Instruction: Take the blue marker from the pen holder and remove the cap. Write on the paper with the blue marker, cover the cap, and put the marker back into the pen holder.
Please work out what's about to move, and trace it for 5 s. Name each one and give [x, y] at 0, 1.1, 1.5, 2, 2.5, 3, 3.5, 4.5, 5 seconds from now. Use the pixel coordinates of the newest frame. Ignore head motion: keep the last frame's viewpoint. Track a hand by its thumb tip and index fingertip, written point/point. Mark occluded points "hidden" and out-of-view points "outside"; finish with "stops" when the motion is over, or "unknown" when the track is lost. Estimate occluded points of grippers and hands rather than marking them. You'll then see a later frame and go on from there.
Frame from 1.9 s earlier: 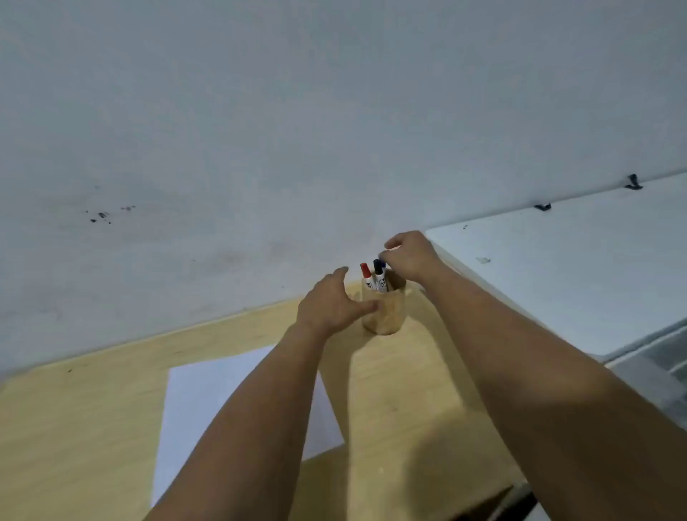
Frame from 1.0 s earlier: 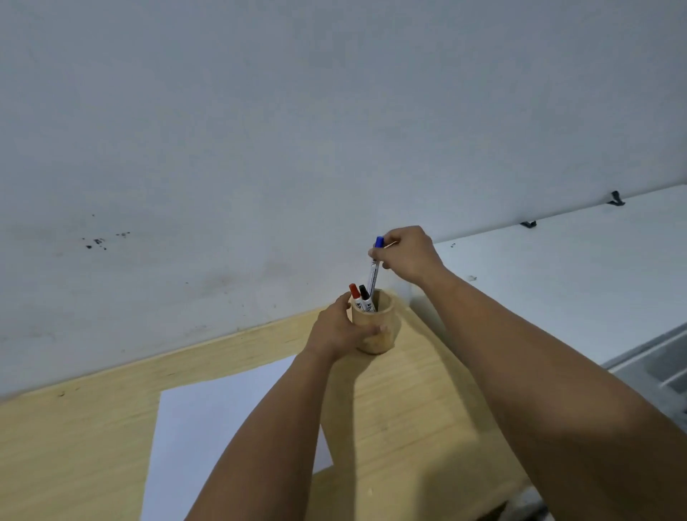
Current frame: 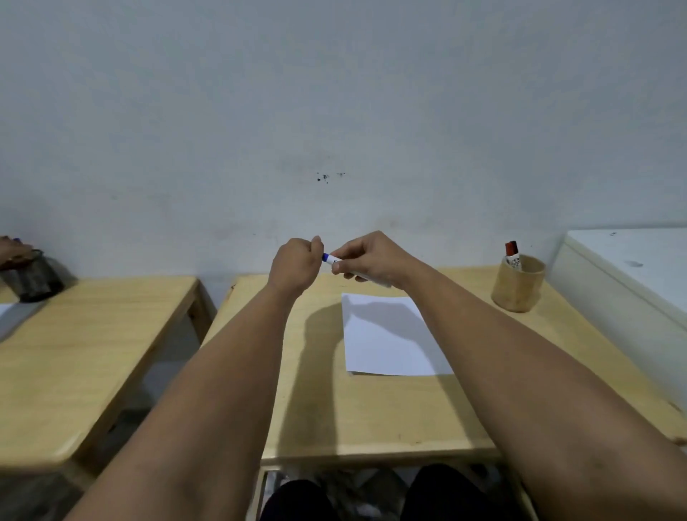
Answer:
blue marker: [354, 271] [381, 268] [400, 265] [412, 264] [370, 300] [366, 295] [382, 276] [375, 335] [368, 311]
blue marker cap: [324, 257] hidden hidden [311, 315] [311, 315] [311, 315] [311, 315] [318, 308] [321, 295]
left hand: [313, 239]/[308, 265] [323, 298]/[309, 311] [333, 294]/[319, 291] [360, 351]/[358, 335] [356, 352]/[351, 327] [355, 347]/[344, 316] [355, 348]/[346, 320] [317, 310]/[319, 306] [313, 294]/[316, 292]
right hand: [337, 269]/[333, 267] [383, 273]/[378, 273] [398, 273]/[396, 263] [393, 249]/[388, 263] [354, 300]/[356, 311] [350, 292]/[350, 304] [361, 265]/[366, 279] [397, 294]/[401, 299] [376, 320]/[374, 323]

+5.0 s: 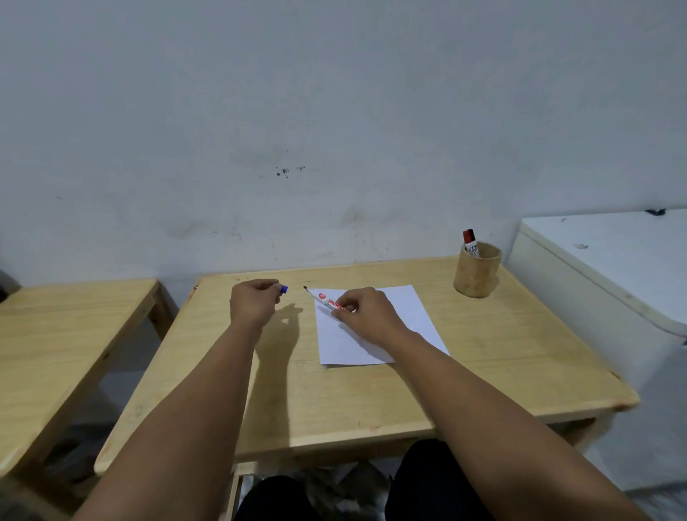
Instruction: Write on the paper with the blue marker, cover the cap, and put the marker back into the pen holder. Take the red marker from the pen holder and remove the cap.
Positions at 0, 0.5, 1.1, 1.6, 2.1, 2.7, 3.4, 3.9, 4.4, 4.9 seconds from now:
blue marker: [330, 303] [355, 283] [447, 229] [494, 224] [476, 243] [471, 250] stops
blue marker cap: [282, 289] [325, 266] [466, 186] [496, 193] [474, 229] [467, 239] stops
red marker: [470, 248] [470, 248] [470, 248] [470, 248] [477, 236] [486, 219] [375, 274] [323, 270] [391, 253] [379, 253]
red marker cap: [467, 236] [467, 236] [467, 236] [467, 236] hidden hidden [338, 253] [271, 263] [277, 287] [283, 309]
left hand: [274, 288]/[278, 286] [317, 263]/[322, 263] [470, 192]/[465, 192] [470, 258]/[450, 231] [492, 273]/[470, 251] [493, 268]/[463, 244] [321, 237]/[318, 269] [265, 249]/[271, 272] [292, 306]/[279, 307] [336, 333]/[331, 312]
right hand: [338, 311]/[337, 315] [365, 293]/[362, 291] [438, 235]/[441, 239] [487, 230]/[492, 225] [469, 236]/[482, 236] [482, 193]/[493, 201] [345, 261]/[344, 263] [317, 277]/[317, 276] [386, 240]/[379, 231] [365, 241]/[355, 249]

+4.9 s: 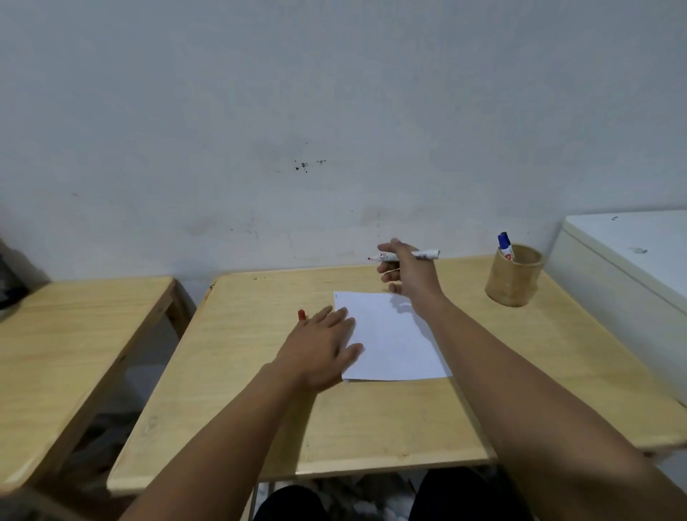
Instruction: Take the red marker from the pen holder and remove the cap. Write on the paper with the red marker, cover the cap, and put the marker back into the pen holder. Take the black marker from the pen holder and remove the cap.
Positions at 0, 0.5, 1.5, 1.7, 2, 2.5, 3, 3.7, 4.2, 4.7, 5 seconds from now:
red marker: [406, 256] [365, 289] [374, 268] [380, 257] [377, 273] [391, 278] [450, 256] [534, 223] [523, 241] [513, 259] [513, 259]
red marker cap: [302, 315] [302, 315] [302, 315] [299, 313] [295, 310] [348, 270] [430, 236] [530, 194] [520, 223] [511, 250] [511, 250]
black marker cap: hidden hidden hidden hidden hidden hidden hidden hidden hidden [514, 241] [552, 188]
left hand: [359, 344]/[353, 319] [356, 351]/[350, 319] [352, 356]/[341, 320] [341, 329]/[327, 306] [303, 309]/[302, 305] [345, 264]/[351, 267] [419, 245]/[421, 251] [526, 280]/[489, 244] [532, 279]/[507, 257] stops
right hand: [391, 243]/[379, 251] [349, 288]/[352, 301] [348, 255]/[355, 268] [383, 240]/[368, 253] [383, 275]/[385, 272] [399, 288]/[395, 275] [448, 267]/[451, 260] [530, 233]/[534, 222] [511, 232]/[508, 232] [521, 253]/[510, 249] [550, 199]/[547, 195]

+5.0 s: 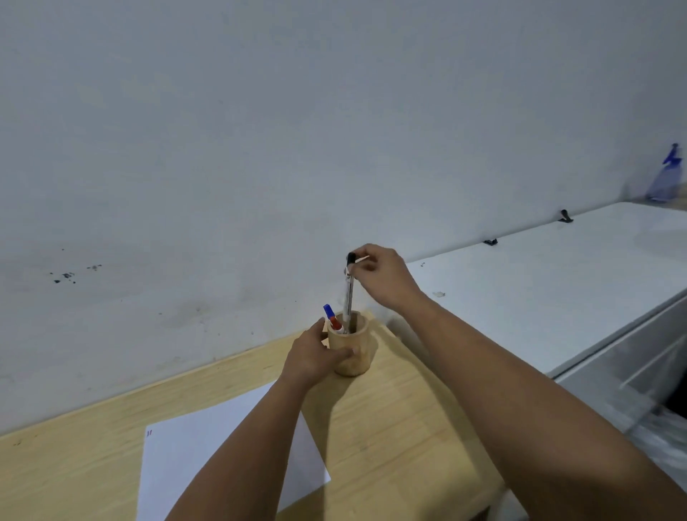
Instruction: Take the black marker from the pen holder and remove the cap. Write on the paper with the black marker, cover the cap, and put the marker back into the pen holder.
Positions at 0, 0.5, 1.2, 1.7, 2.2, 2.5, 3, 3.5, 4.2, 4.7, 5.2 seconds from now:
black marker: [349, 292] [258, 338] [219, 365] [224, 354] [171, 407] [176, 412] [176, 411] [184, 396] [191, 387] [191, 399] [258, 377]
black marker cap: [351, 259] [209, 322] [86, 466] [85, 469] [83, 472] [83, 472] [83, 472] [83, 472] [103, 462] [135, 403] [213, 376]
left hand: [359, 349]/[339, 323] [191, 294]/[209, 351] [94, 462]/[80, 474] [119, 474]/[115, 451] [151, 511]/[156, 463] outside/[143, 465] outside/[124, 471] outside/[123, 471] [94, 461]/[108, 455] [129, 392]/[139, 399] [215, 362]/[217, 375]
right hand: [353, 269]/[349, 265] [223, 329]/[220, 332] [211, 353]/[204, 346] [201, 340]/[193, 356] [143, 419]/[145, 436] [154, 417]/[155, 438] [153, 420]/[161, 437] [149, 391]/[162, 406] [206, 392]/[210, 380] [215, 404]/[209, 391] [263, 383]/[256, 376]

